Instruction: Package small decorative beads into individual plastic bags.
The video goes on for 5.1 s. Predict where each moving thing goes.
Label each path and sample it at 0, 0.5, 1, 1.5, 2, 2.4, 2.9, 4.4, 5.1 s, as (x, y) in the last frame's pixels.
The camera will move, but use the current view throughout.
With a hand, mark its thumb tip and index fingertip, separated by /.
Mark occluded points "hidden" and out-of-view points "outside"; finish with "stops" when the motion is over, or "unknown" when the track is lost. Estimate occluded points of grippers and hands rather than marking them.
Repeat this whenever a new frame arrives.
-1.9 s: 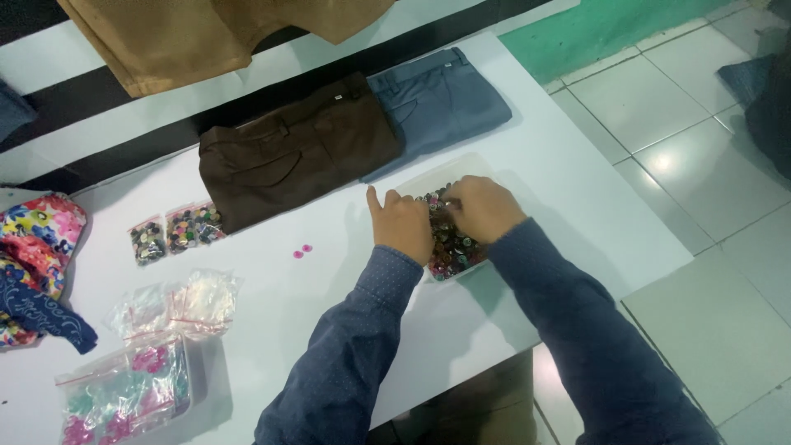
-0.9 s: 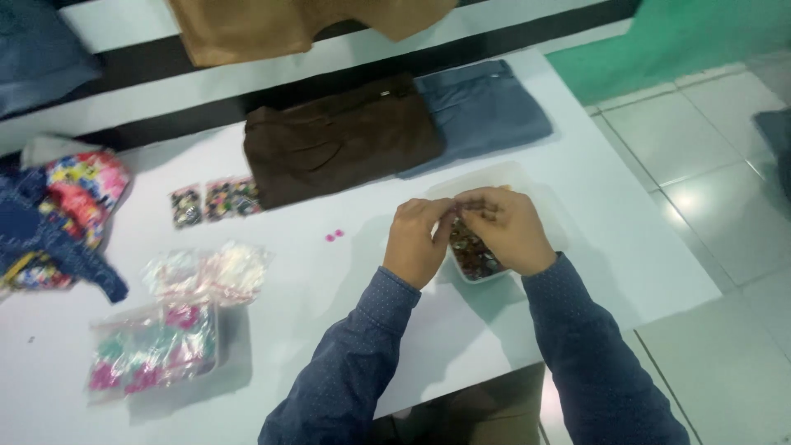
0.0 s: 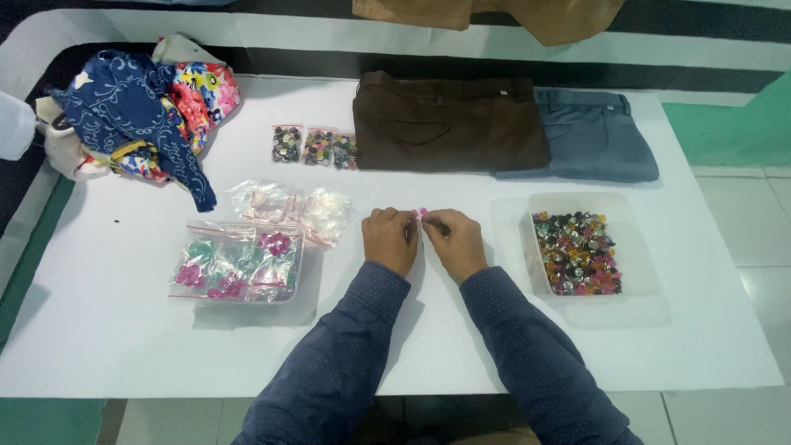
left hand: (410, 226)/(412, 222) (411, 226)/(409, 222) (404, 220)/(403, 213) (408, 220)/(409, 213) (415, 245)/(414, 230) (500, 274)/(515, 260) (583, 237)/(604, 232) (595, 229)/(604, 218) (595, 218)/(599, 214)
right hand: (425, 224)/(423, 218) (426, 226)/(427, 217) (436, 218)/(431, 213) (438, 215)/(429, 209) (445, 241)/(442, 228) (556, 272)/(549, 253) (561, 263)/(565, 245) (618, 240)/(610, 218) (619, 234)/(608, 216)

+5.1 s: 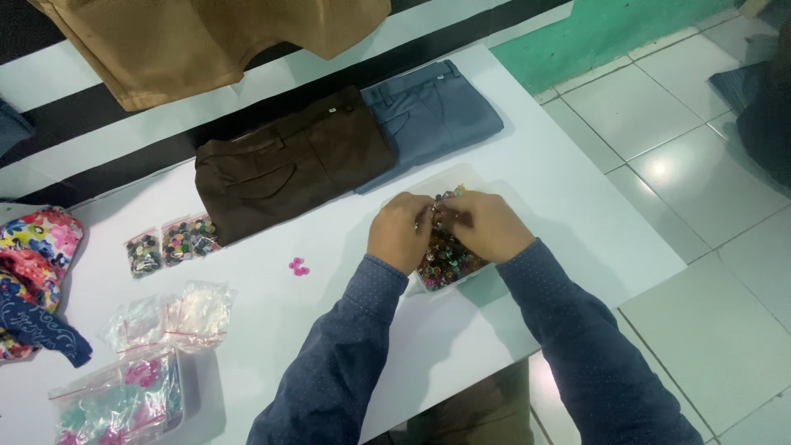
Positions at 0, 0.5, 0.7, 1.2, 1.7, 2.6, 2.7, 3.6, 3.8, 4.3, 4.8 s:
pink beads: hidden hidden hidden hidden hidden (402, 232) (383, 242) (284, 295) stops
left hand: (428, 212)/(433, 205) (425, 229)/(427, 225) (426, 233)/(430, 231) (416, 230)/(421, 225) (426, 223)/(436, 218) (405, 240)/(408, 224) (388, 249)/(388, 232) (287, 301)/(288, 292) (288, 301)/(288, 292) (287, 300)/(284, 295) (278, 299)/(278, 289)
right hand: (450, 221)/(437, 206) (466, 227)/(465, 224) (468, 222)/(471, 221) (452, 221)/(442, 220) (470, 207)/(460, 207) (410, 229)/(402, 217) (392, 239)/(385, 227) (290, 302)/(288, 292) (294, 298)/(289, 290) stops

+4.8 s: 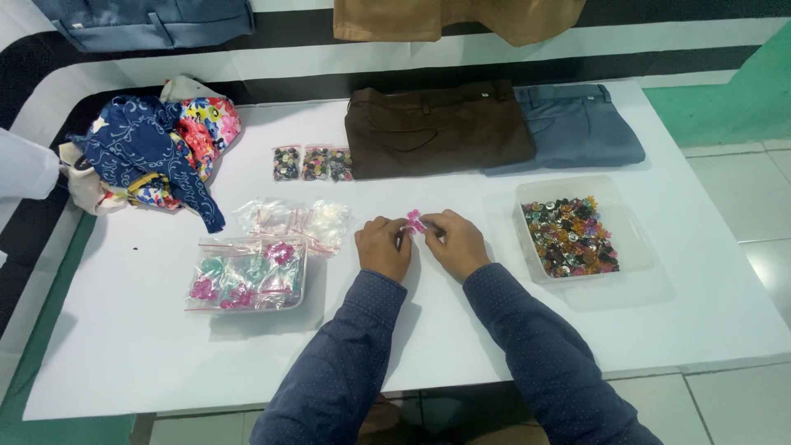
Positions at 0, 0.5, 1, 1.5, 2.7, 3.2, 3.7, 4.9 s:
left hand: (404, 233)/(404, 225) (403, 228)/(402, 222) (407, 229)/(406, 223) (405, 228)/(406, 218) (587, 254)/(594, 235) (566, 247)/(564, 245) (541, 247)/(540, 247) (539, 223)/(546, 221)
right hand: (429, 231)/(421, 223) (429, 224)/(426, 217) (423, 227)/(422, 222) (428, 226)/(420, 213) (656, 251)/(635, 235) (654, 251)/(632, 232) (606, 236)/(598, 234) (561, 238)/(563, 223)

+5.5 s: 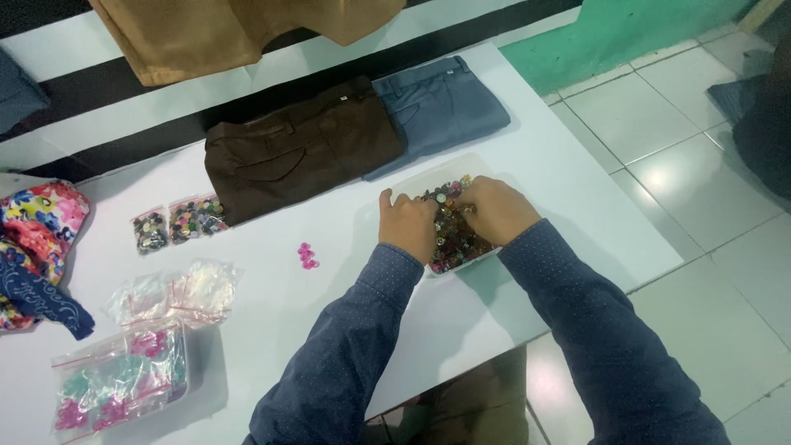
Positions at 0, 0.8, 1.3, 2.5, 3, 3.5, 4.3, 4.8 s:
left hand: (420, 225)/(429, 216) (428, 225)/(427, 216) (422, 224)/(424, 218) (433, 213)/(436, 209) (442, 208)/(442, 201) (458, 249)/(456, 242) (434, 231)/(438, 219) (433, 220)/(436, 210)
right hand: (465, 209)/(456, 206) (471, 209)/(469, 211) (466, 188)/(465, 191) (459, 204)/(447, 191) (460, 210)/(448, 186) (484, 231)/(481, 223) (477, 208)/(469, 212) (444, 212)/(441, 202)

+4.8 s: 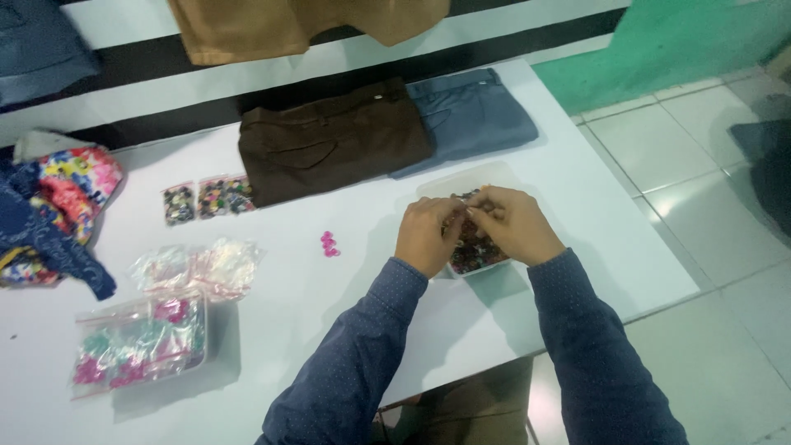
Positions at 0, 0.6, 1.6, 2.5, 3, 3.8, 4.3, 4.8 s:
pink beads: (329, 244) (329, 244) (329, 244) (329, 244) (322, 257) (304, 277) stops
pink beads: (331, 252) (331, 252) (331, 252) (331, 252) (324, 263) (308, 281) stops
pink beads: (465, 210) (333, 266) (321, 271) (324, 271) (319, 271) (312, 285) stops
left hand: (459, 218)/(462, 209) (327, 272)/(327, 263) (309, 269)/(310, 262) (313, 266)/(315, 257) (310, 257)/(312, 248) (308, 258)/(307, 251) (301, 255)/(301, 248) (282, 253)/(282, 245)
right hand: (472, 211)/(469, 201) (345, 271)/(340, 261) (332, 260)/(327, 254) (327, 256)/(320, 250) (323, 248)/(316, 245) (328, 253)/(324, 249) (258, 269)/(250, 267) (207, 307)/(219, 295)

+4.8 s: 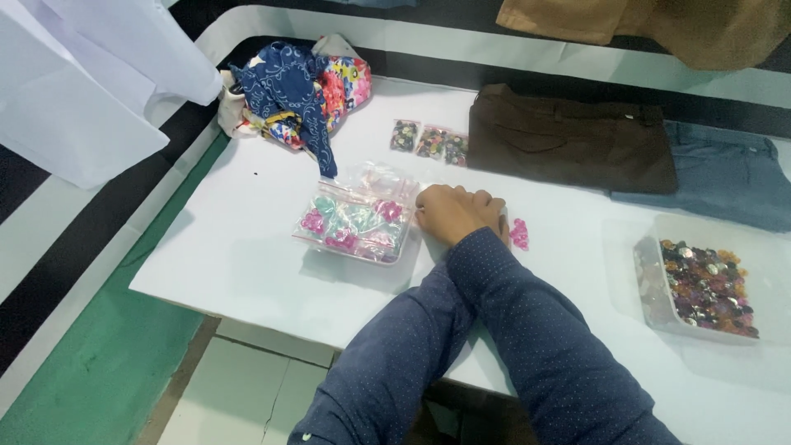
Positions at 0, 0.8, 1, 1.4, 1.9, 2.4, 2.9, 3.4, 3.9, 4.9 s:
small clear zip bag: hidden (419, 195) (422, 191) (436, 163) (501, 161) (489, 168) (498, 182) (497, 191) (504, 192) (491, 187)
left hand: (476, 209)/(476, 204) (485, 210)/(487, 204) (490, 206)/(492, 201) (489, 213)/(492, 208) (506, 172)/(502, 165) (503, 177)/(502, 182) (507, 183)/(497, 192) (494, 200)/(489, 190) (509, 216)/(523, 173) (505, 195)/(496, 166)
right hand: (422, 216)/(427, 213) (430, 193)/(421, 193) (431, 205)/(422, 200) (451, 156)/(449, 154) (509, 184)/(504, 176) (501, 194)/(503, 178) (510, 190)/(504, 178) (514, 187)/(510, 182) (518, 189)/(513, 183) (518, 219)/(506, 209)

